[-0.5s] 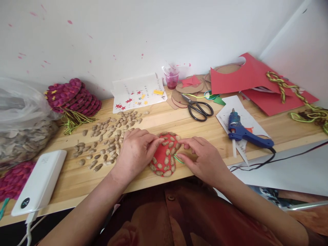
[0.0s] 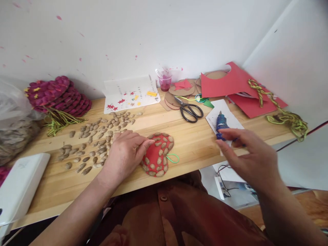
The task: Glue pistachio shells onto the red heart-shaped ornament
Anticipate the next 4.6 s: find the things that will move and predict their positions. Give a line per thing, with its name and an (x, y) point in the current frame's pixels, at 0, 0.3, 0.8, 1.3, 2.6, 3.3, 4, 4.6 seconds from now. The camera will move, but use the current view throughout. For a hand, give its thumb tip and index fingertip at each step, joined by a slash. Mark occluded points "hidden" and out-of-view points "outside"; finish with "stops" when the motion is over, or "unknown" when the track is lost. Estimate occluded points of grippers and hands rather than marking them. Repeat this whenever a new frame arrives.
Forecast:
blue hot glue gun: (222, 128) (228, 132) (227, 132) (261, 143) (213, 140) (211, 141) (209, 143) (213, 161)
left hand: (152, 141)/(150, 145) (148, 141)/(150, 141) (148, 144)/(150, 145) (158, 143)/(157, 144) (158, 143)/(158, 144) (159, 143)/(158, 146) (158, 143)/(158, 145) (156, 147)/(153, 149)
right hand: (222, 141)/(223, 132) (233, 138)/(231, 127) (235, 140)/(231, 126) (237, 145)/(234, 139) (202, 144)/(196, 146) (200, 147)/(195, 147) (198, 147)/(194, 147) (201, 160)/(193, 162)

